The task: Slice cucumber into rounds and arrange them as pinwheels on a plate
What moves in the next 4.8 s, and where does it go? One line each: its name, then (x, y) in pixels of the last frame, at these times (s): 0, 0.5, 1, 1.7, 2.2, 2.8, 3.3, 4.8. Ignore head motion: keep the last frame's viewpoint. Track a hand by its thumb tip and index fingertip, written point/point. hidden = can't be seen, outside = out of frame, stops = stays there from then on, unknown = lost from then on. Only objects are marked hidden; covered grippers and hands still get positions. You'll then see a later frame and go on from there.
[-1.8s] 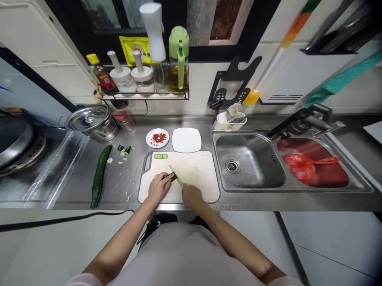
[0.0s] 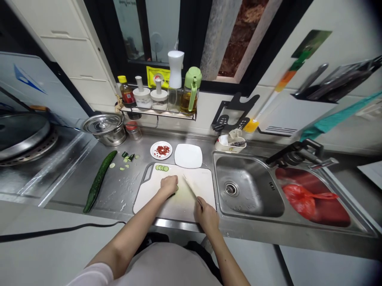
kitchen knife with black handle: (193, 194) (193, 194) (193, 194) (193, 192) (187, 192) (178, 193) stops
round cucumber slice: (177, 189) (169, 169) stops
left hand: (175, 187)/(176, 184) (165, 168)/(168, 166) (167, 167)/(168, 166) (159, 168)/(160, 168) (171, 195)/(171, 191) (168, 191)/(172, 188) stops
right hand: (199, 203)/(198, 198) (199, 203)/(198, 198) (199, 202)/(198, 198) (199, 201)/(198, 197) (191, 200)/(189, 201) (183, 204)/(182, 201) stops

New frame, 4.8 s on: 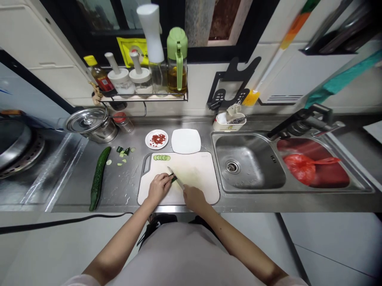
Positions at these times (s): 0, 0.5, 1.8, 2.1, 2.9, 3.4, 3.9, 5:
kitchen knife with black handle: (179, 182) (178, 181) (185, 178) (191, 176) (194, 184) (199, 184) (198, 183) (190, 169)
round cucumber slice: hidden hidden hidden (182, 169) (181, 176) (170, 159) stops
left hand: (170, 180)/(173, 177) (170, 180)/(173, 177) (170, 180)/(173, 176) (171, 182)/(174, 178) (180, 175)/(181, 173) (168, 160)/(168, 160) (168, 159)/(168, 158) (171, 183)/(173, 178)
right hand: (185, 190)/(184, 190) (184, 190)/(183, 189) (190, 185)/(188, 182) (197, 181)/(194, 175) (198, 188)/(195, 177) (206, 191)/(204, 181) (206, 189)/(203, 180) (194, 176)/(192, 178)

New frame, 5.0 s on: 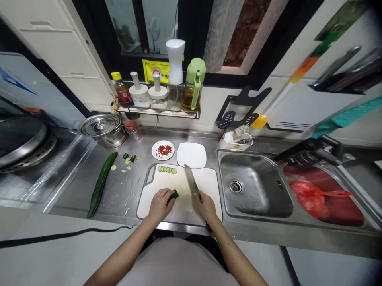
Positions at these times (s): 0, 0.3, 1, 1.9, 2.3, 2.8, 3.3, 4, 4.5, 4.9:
kitchen knife with black handle: (193, 186) (191, 187) (188, 193) (181, 197) (181, 198) (181, 199) (180, 198) (179, 197) (186, 194) (194, 197)
left hand: (172, 198)/(175, 192) (173, 197)/(174, 191) (173, 198)/(175, 192) (173, 198)/(176, 193) (173, 198)/(177, 194) (173, 198)/(177, 194) (173, 198)/(177, 194) (173, 198)/(177, 194) (170, 193)/(170, 187) (175, 187)/(175, 182)
right hand: (197, 194)/(195, 195) (193, 194)/(192, 193) (192, 200)/(191, 201) (187, 206)/(186, 206) (187, 208)/(186, 208) (187, 209)/(186, 207) (187, 208)/(185, 207) (184, 206)/(183, 205) (194, 201)/(191, 197) (200, 201)/(195, 192)

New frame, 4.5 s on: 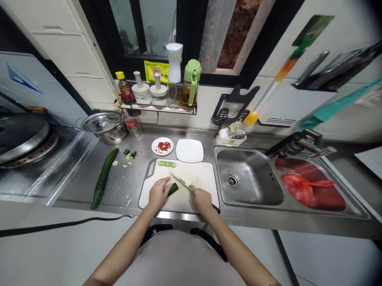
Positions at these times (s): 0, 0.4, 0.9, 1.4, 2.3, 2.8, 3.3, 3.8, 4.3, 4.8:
kitchen knife with black handle: (186, 185) (193, 187) (194, 190) (199, 191) (197, 189) (190, 184) (183, 188) stops
round cucumber slice: (181, 180) (183, 181) (182, 179) (176, 166) stops
left hand: (170, 184)/(170, 178) (175, 178)/(175, 173) (180, 179)/(181, 179) (174, 165)/(175, 165) (173, 166)/(173, 166) (174, 191)/(176, 187) stops
right hand: (194, 191)/(191, 188) (198, 190)/(194, 183) (198, 193)/(195, 185) (206, 197)/(203, 188) (204, 194)/(201, 189) (194, 192)/(194, 193) (188, 197)/(187, 198) stops

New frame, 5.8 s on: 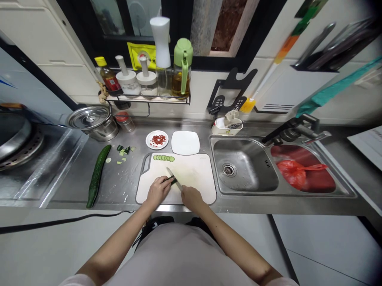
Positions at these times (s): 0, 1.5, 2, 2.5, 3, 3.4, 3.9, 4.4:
kitchen knife with black handle: (177, 183) (184, 180) (186, 182) (190, 185) (200, 187) (202, 185) (200, 185) (205, 174)
round cucumber slice: hidden hidden (180, 175) (181, 178) (173, 160) stops
left hand: (170, 184)/(173, 179) (169, 184)/(173, 179) (169, 186)/(169, 180) (180, 175)/(180, 174) (172, 161)/(172, 161) (171, 159)/(173, 159) (172, 158)/(173, 159) (166, 180)/(167, 177)
right hand: (184, 191)/(183, 191) (190, 186)/(187, 184) (192, 189)/(191, 178) (194, 190)/(191, 179) (206, 195)/(204, 183) (207, 193)/(206, 182) (203, 192)/(204, 182) (206, 183)/(209, 176)

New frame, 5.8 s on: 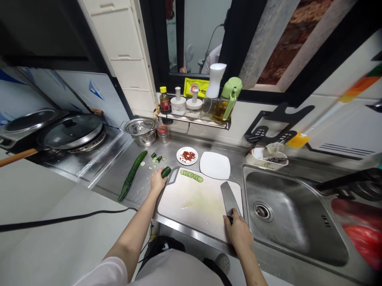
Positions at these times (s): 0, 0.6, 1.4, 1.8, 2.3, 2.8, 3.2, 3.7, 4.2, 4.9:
kitchen knife with black handle: (230, 205) (230, 205) (231, 209) (230, 208) (224, 209) (207, 210) (206, 210) stops
round cucumber slice: (201, 180) (201, 180) (200, 181) (201, 183) (193, 192) stops
left hand: (166, 177)/(164, 168) (165, 177)/(161, 168) (199, 181)/(199, 178) (198, 182)/(200, 181) (189, 191)/(191, 189) (188, 189)/(189, 187) stops
right hand: (228, 215)/(233, 210) (227, 217)/(233, 210) (225, 224)/(231, 220) (231, 227)/(231, 216) (228, 219)/(227, 222) (215, 222)/(214, 221) (215, 223)/(212, 222) stops

